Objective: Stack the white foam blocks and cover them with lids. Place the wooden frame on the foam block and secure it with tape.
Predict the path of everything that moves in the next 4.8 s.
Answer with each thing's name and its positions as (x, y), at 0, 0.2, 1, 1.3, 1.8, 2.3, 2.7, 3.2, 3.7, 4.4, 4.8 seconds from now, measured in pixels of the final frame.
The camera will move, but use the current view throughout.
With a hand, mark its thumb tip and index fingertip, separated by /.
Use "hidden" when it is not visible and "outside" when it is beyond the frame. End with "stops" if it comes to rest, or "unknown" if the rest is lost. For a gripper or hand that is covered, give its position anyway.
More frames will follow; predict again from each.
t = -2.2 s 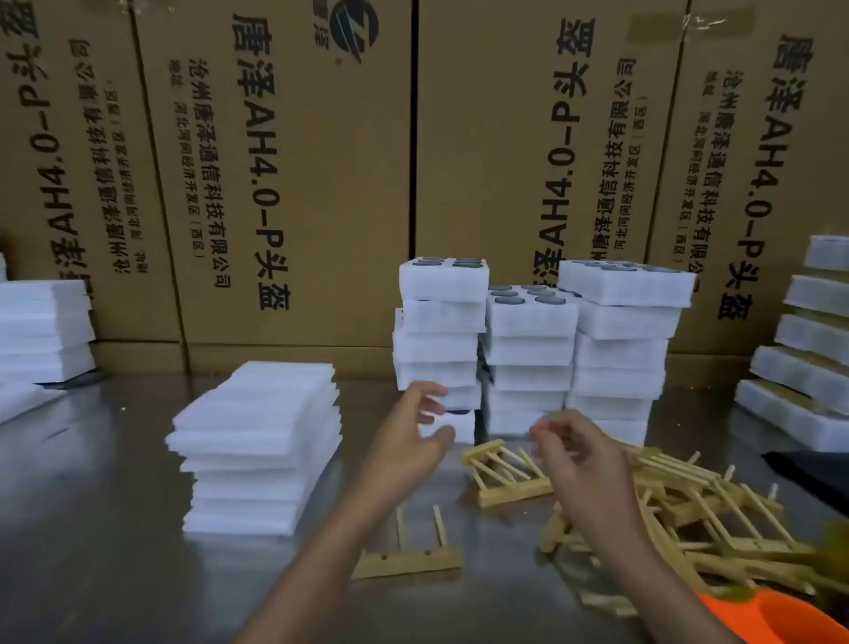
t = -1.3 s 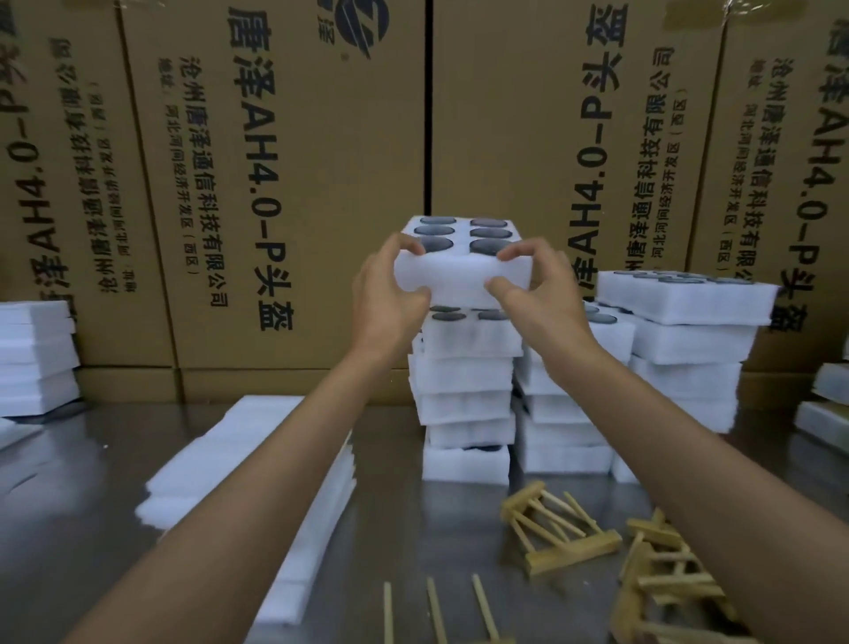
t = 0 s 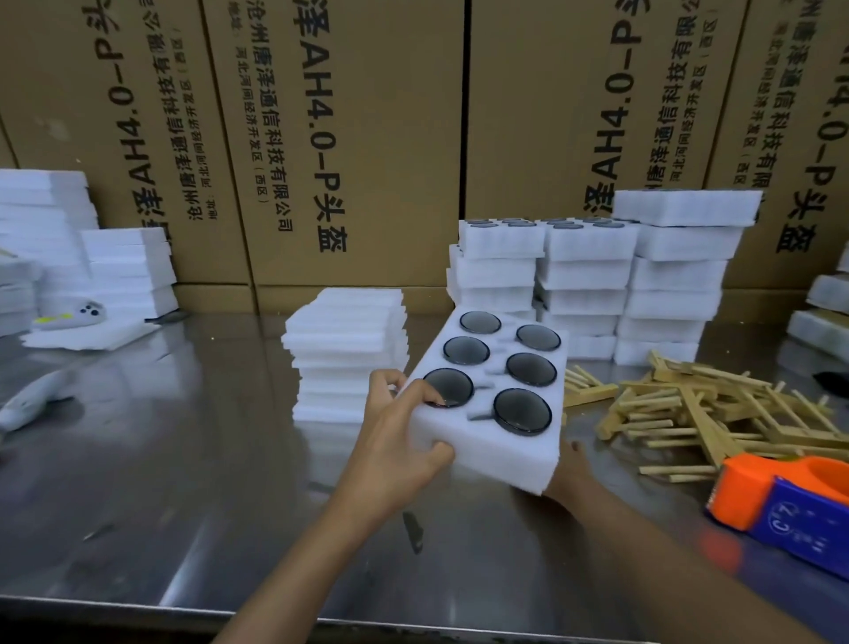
white foam block with six dark cups: (488, 396) (478, 422) (512, 501) stops
thin white foam lid: (348, 312) (348, 312) (348, 312) (354, 310) (382, 285) (463, 407) (518, 439) stops
wooden frame with three pegs: (546, 411) (558, 406) (529, 414) (533, 411) (533, 411) (554, 388) (500, 366) (445, 400) (452, 384) (465, 399) (511, 413)
left hand: (445, 444)/(444, 410) (440, 465)/(443, 434) (393, 411)/(385, 371) (358, 334)/(352, 305) (352, 306)/(364, 292) (470, 455)/(469, 442) (420, 419)/(421, 411) (438, 383)/(433, 396) (430, 362)/(434, 365) (433, 377)/(427, 388) (462, 393)/(465, 397)
right hand: (522, 459)/(542, 421) (548, 431)/(544, 406) (527, 433)/(533, 420) (537, 426)/(547, 416) (538, 428)/(547, 410) (558, 411)/(561, 420) (543, 348)/(538, 362) (469, 398)/(465, 446) (493, 415)/(498, 442) (631, 402)/(628, 411) (817, 456)/(830, 530)

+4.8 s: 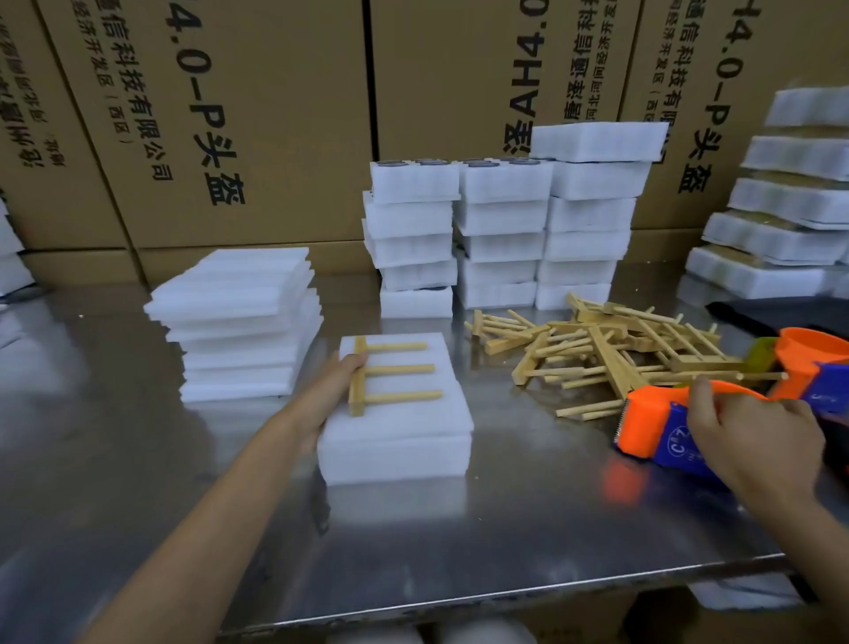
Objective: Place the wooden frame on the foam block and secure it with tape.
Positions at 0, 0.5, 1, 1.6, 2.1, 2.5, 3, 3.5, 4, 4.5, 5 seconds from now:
orange and blue tape dispenser: (692, 428) (674, 348) (534, 329) (506, 325) (602, 350) (611, 352) (599, 369) (601, 367) (697, 382) (651, 397) (623, 399)
left hand: (370, 353)/(376, 358) (393, 344)/(347, 324) (437, 326)/(472, 309) (408, 312)/(425, 314) (233, 363)/(241, 364) (276, 374)/(261, 364) (347, 420)/(353, 399) (501, 340)/(503, 347) (517, 360)/(493, 385) (518, 375)/(520, 389) (530, 373)/(512, 390)
right hand: (709, 381)/(718, 448) (713, 275)/(695, 344) (544, 246)/(552, 313) (496, 255)/(509, 284) (553, 285)/(576, 302) (557, 289)/(589, 311) (543, 309)/(572, 320) (548, 306)/(578, 318) (628, 314)/(659, 326) (611, 341)/(633, 357) (591, 357)/(610, 354)

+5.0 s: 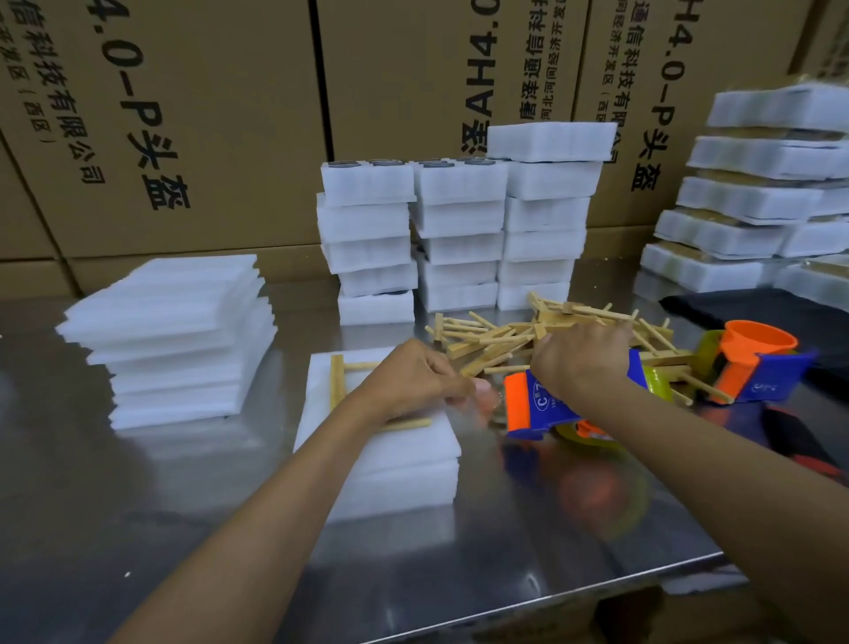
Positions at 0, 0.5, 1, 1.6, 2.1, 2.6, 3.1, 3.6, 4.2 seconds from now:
orange and blue tape dispenser: (581, 401) (627, 409) (625, 412) (629, 417) (688, 445) (695, 435) stops
left hand: (487, 381)/(469, 399) (526, 372)/(499, 399) (539, 392)/(537, 402) (543, 365)/(544, 377) (519, 362)/(543, 357) (512, 355)/(542, 362) (403, 328)/(403, 295) (368, 385)/(357, 371) (362, 380)/(347, 357)
right hand: (550, 360)/(568, 355) (616, 351)/(634, 384) (606, 342)/(625, 389) (619, 344)/(635, 394) (700, 408)/(708, 428) (521, 374)/(545, 332) (529, 383)/(531, 341) (503, 406)/(507, 370) (439, 433)/(435, 381)

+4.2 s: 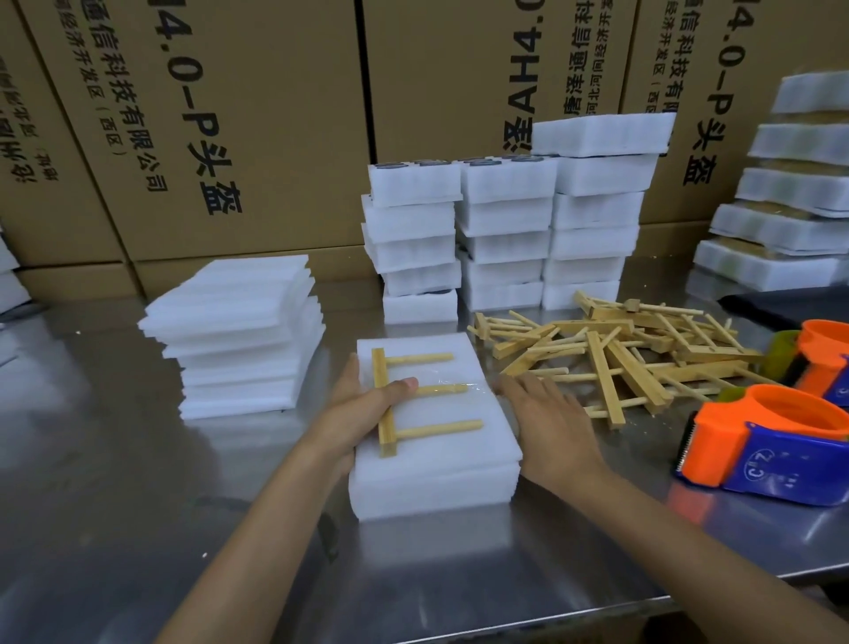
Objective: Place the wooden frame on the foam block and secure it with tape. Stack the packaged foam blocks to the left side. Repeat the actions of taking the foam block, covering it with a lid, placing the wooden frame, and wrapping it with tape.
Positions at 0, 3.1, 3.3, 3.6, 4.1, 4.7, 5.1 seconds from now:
white foam block with six dark cups: (415, 182) (415, 182) (415, 182) (424, 180) (416, 150) (396, 384) (396, 394)
right hand: (493, 432)/(488, 379) (341, 371)/(345, 372) (344, 386)/(342, 376) (348, 388)/(345, 376) (362, 370)/(362, 385) (466, 353)/(446, 358) (431, 376)/(426, 361)

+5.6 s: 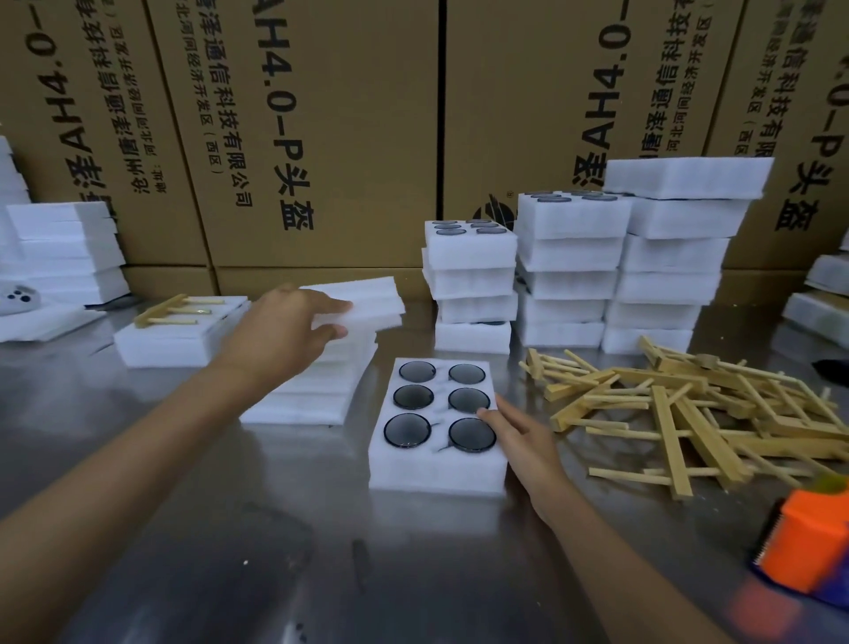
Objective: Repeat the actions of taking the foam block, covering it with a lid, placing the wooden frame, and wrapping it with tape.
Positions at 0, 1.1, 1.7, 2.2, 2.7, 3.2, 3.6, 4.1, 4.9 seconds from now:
orange and blue tape dispenser: (807, 544) (807, 544) (807, 544) (807, 544) (807, 544) (807, 544) (807, 544) (807, 544) outside
thin white foam lid: (338, 299) (449, 406) (439, 404) (442, 403) (443, 403) (436, 410) (439, 407) (455, 429) (455, 429)
pair of thin white foam sheets: (358, 316) (390, 355) stops
wooden frame with three pegs: hidden hidden (607, 383) (479, 313) (546, 253) (423, 380) (428, 386) (439, 404) (439, 404)
wooden frame with three pegs: hidden hidden (580, 423) (487, 373) (532, 406) (549, 436) stops
left hand: (340, 324)/(348, 296) (454, 418)/(457, 398) (450, 417)/(408, 402) (428, 393)/(400, 362) (427, 390)/(410, 366) (395, 355)/(414, 375) (421, 379)/(428, 389) (430, 392)/(434, 400) (555, 429)/(563, 393)
right hand: (478, 410)/(476, 394) (535, 391)/(525, 403) (621, 363)/(613, 366) (507, 322)/(501, 328) (576, 264)/(569, 266) (458, 403)/(452, 398) (468, 395)/(481, 398) (496, 418)/(506, 422) outside

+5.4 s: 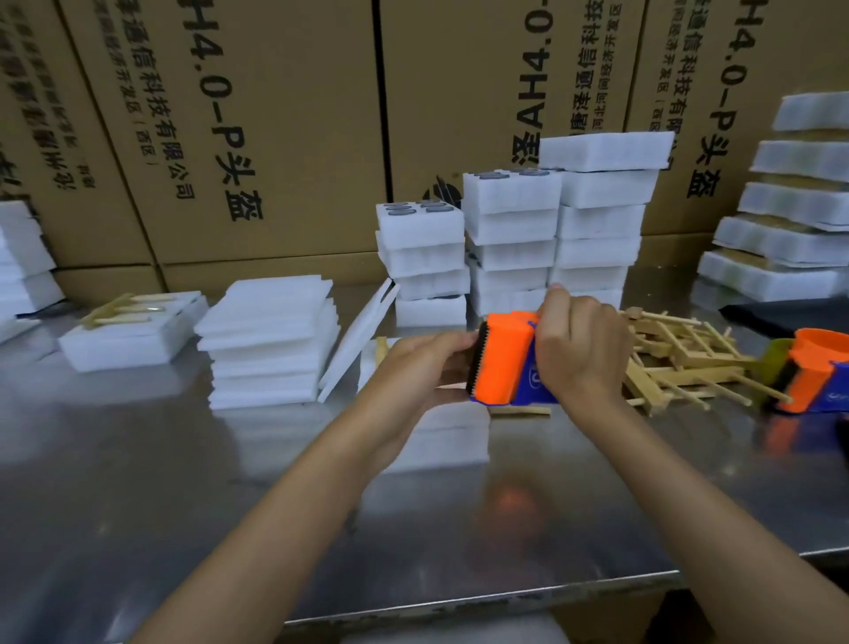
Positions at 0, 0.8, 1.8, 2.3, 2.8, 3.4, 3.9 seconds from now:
orange and blue tape dispenser: (537, 360) (526, 312) (541, 340) (544, 344) (562, 340) (574, 333) (583, 326)
left hand: (471, 338)/(498, 349) (189, 312)/(210, 311) (356, 397)/(323, 392) (382, 340)/(376, 386) (358, 350)/(344, 385) (340, 414)/(358, 415) (508, 341)/(512, 350)
right hand: (558, 289)/(550, 341) (500, 245)/(524, 269) (502, 316)/(537, 329) (511, 320)/(534, 330) (520, 310)/(552, 328) (519, 304)/(545, 313) (527, 294)/(556, 308)

